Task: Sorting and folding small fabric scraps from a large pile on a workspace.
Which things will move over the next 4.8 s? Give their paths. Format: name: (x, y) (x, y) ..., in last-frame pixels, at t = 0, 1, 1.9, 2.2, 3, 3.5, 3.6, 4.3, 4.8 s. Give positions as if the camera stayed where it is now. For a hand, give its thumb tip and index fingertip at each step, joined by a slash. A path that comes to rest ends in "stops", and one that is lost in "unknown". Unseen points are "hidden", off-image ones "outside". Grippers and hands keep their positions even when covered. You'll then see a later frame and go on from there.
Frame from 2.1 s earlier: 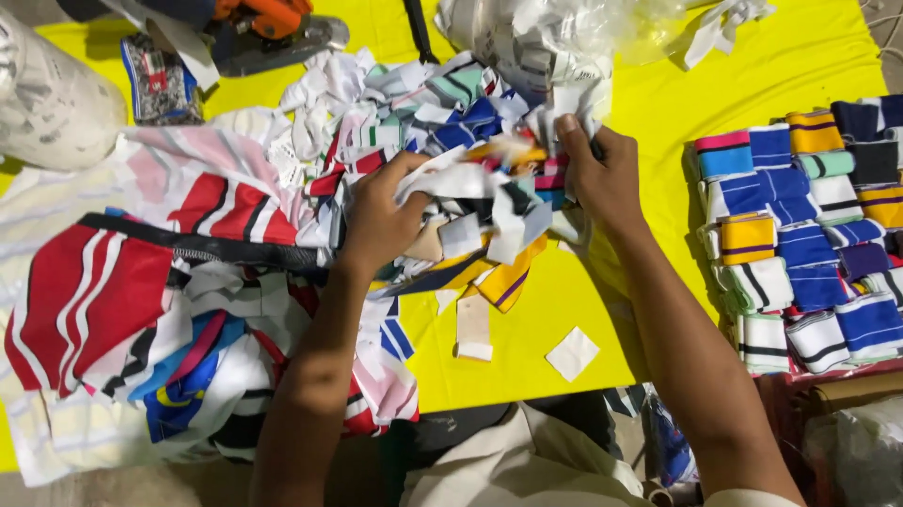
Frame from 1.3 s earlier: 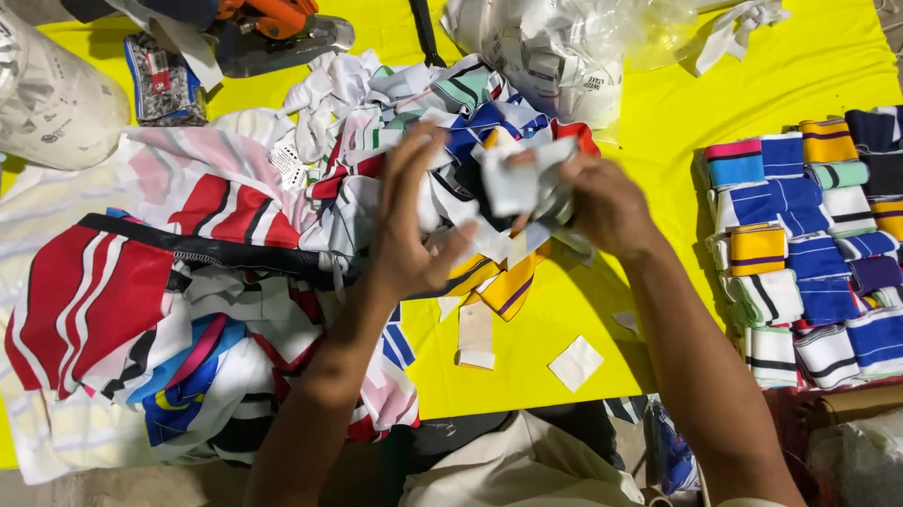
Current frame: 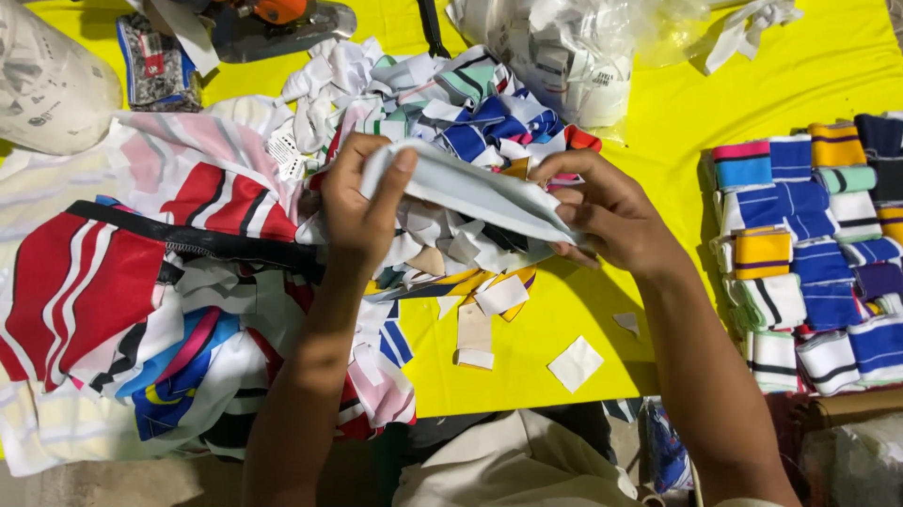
dark green and white fabric strip: (468, 192) (488, 200) (438, 184) (415, 169) (481, 215) (494, 191) (493, 190) (491, 192) (495, 184)
left hand: (422, 154)/(416, 163) (478, 209)/(471, 190) (337, 147)/(352, 146) (299, 134)/(309, 118) (455, 222)/(483, 178) (471, 207)/(476, 210) (473, 207)/(474, 215) (451, 209)/(443, 196) (447, 185)/(449, 183)
right hand: (567, 217)/(537, 180) (548, 197)/(508, 181) (494, 240)/(480, 195) (517, 221)/(511, 218) (510, 224)/(486, 183) (530, 181)/(517, 218) (510, 204)/(501, 193) (512, 193)/(502, 180) (518, 189)/(509, 177)

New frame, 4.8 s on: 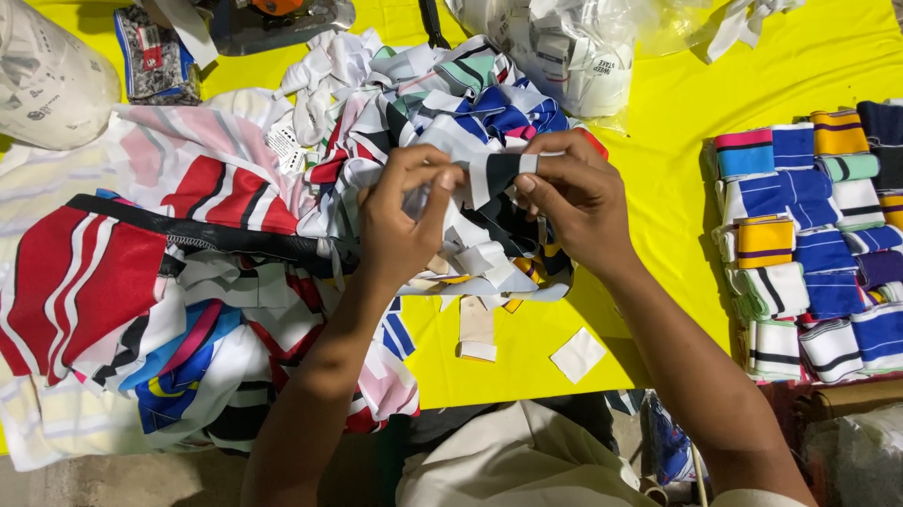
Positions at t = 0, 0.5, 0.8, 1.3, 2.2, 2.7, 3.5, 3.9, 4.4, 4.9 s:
dark green and white fabric strip: (499, 173) (495, 180) (497, 173) (493, 174) (496, 192) (495, 186) (490, 177) (499, 169) (492, 175) (493, 179)
left hand: (451, 175)/(453, 172) (480, 194)/(468, 182) (476, 187)/(482, 176) (476, 188)/(479, 178) (476, 196)/(476, 189) (476, 192)/(488, 188) (477, 187)/(489, 183) (483, 195)/(488, 175) (481, 191)/(484, 164) (486, 197)/(489, 174)
right hand: (522, 178)/(513, 167) (514, 183)/(506, 170) (513, 183)/(512, 167) (511, 182)/(520, 146) (520, 189)/(512, 170) (524, 180)/(520, 167) (515, 186)/(507, 174) (532, 177)/(521, 169) (512, 190)/(505, 156) (513, 189)/(505, 162)

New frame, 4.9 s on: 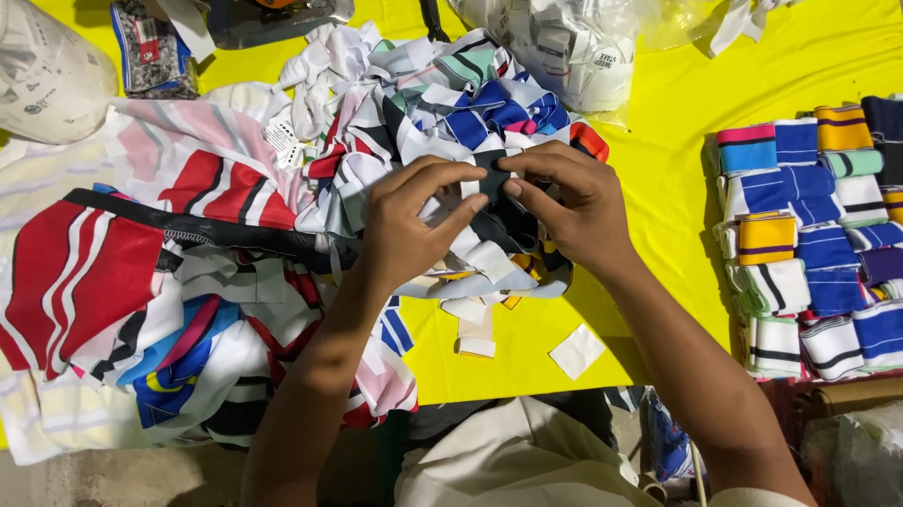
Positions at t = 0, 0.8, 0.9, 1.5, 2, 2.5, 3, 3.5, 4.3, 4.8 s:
left hand: (483, 193)/(486, 169) (480, 195)/(477, 157) (473, 192)/(472, 152) (469, 189)/(456, 142) (473, 186)/(458, 146) (482, 191)/(479, 182) (479, 186)/(485, 182) (483, 198)/(488, 193) (483, 196)/(469, 179) (464, 185)/(446, 171)
right hand: (510, 184)/(502, 157) (517, 182)/(509, 173) (509, 193)/(500, 187) (510, 187)/(503, 178) (518, 182)/(502, 173) (514, 179)/(507, 157) (512, 177)/(504, 161) (514, 177)/(500, 173) (508, 188)/(504, 135) (504, 192)/(493, 172)

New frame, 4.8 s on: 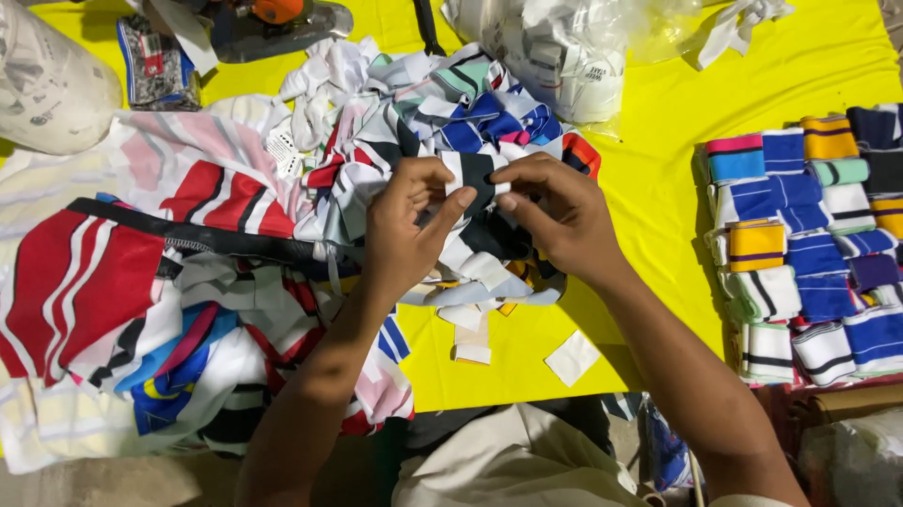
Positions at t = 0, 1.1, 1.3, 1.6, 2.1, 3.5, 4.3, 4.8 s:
dark green and white fabric strip: (477, 176) (495, 197) (495, 195) (479, 180) (482, 173) (488, 194) (479, 189) (488, 182)
left hand: (464, 189)/(446, 175) (480, 211)/(483, 199) (483, 205)/(482, 193) (467, 187)/(454, 161) (483, 204)/(483, 191) (474, 199)/(475, 184) (455, 184)/(453, 175) (492, 219)/(487, 190)
right hand: (503, 196)/(493, 176) (517, 186)/(500, 170) (511, 192)/(502, 151) (509, 192)/(502, 147) (507, 196)/(496, 170) (514, 184)/(501, 171) (510, 191)/(502, 149) (526, 178)/(506, 170)

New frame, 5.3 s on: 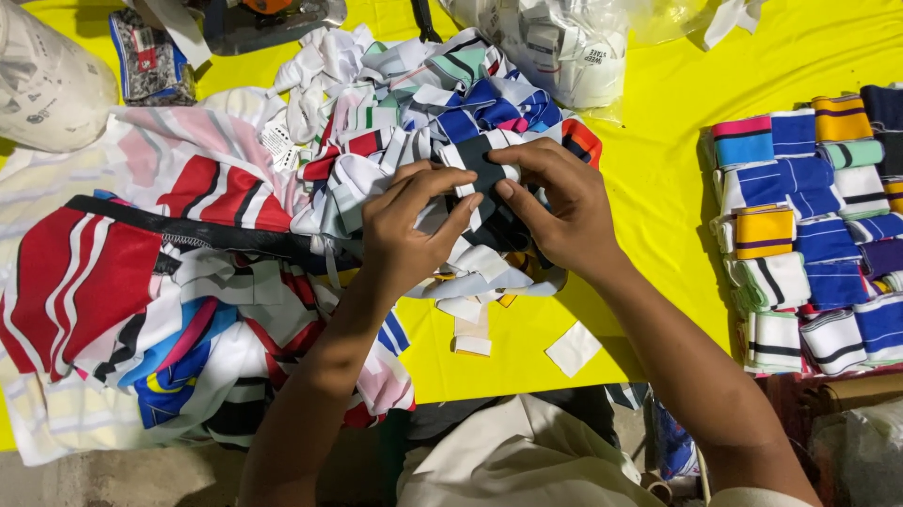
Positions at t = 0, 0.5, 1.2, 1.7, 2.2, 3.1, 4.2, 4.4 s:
dark green and white fabric strip: (478, 166) (490, 184) (484, 192) (497, 178) (519, 166) (496, 181) (470, 169) (473, 173)
left hand: (475, 192)/(475, 175) (483, 198)/(479, 178) (486, 211)/(478, 174) (492, 213)/(469, 188) (476, 202)/(455, 231) (483, 199)/(463, 147) (461, 185)/(464, 168) (460, 185)/(462, 178)
right hand: (504, 182)/(493, 151) (507, 180)/(495, 159) (509, 180)/(495, 161) (525, 157)/(518, 138) (573, 133)/(566, 115) (517, 160)/(511, 137) (494, 186)/(490, 161) (496, 184)/(489, 167)

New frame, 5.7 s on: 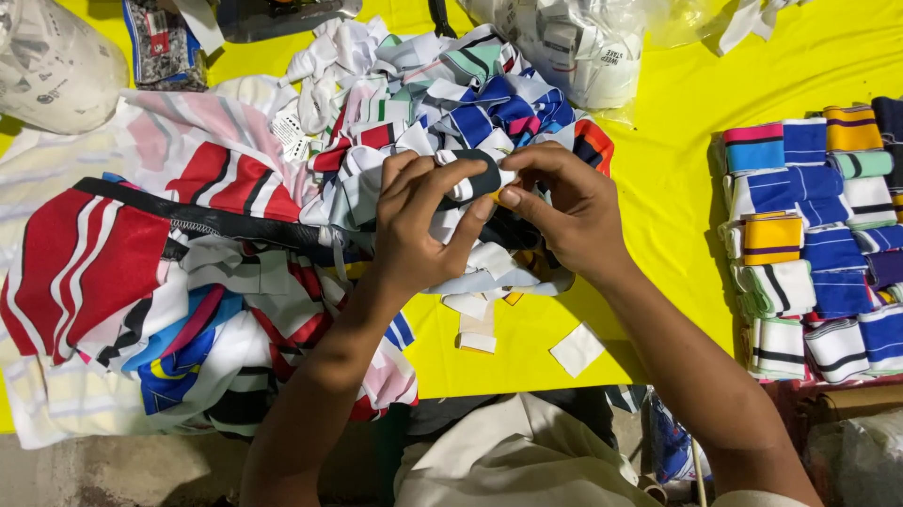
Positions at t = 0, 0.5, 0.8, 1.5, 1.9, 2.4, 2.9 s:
dark green and white fabric strip: (474, 175) (494, 186) (497, 189) (440, 160) (451, 177) (459, 158) (460, 167)
left hand: (489, 197)/(484, 166) (473, 192)/(489, 179) (476, 198)/(496, 182) (430, 165)/(423, 152) (445, 176)/(437, 167) (455, 180)/(471, 167) (462, 185)/(462, 162)
right hand: (503, 192)/(507, 162) (515, 182)/(510, 165) (511, 175)/(500, 161) (466, 156)/(451, 118) (482, 186)/(497, 162) (477, 190)/(471, 149) (483, 186)/(478, 154)

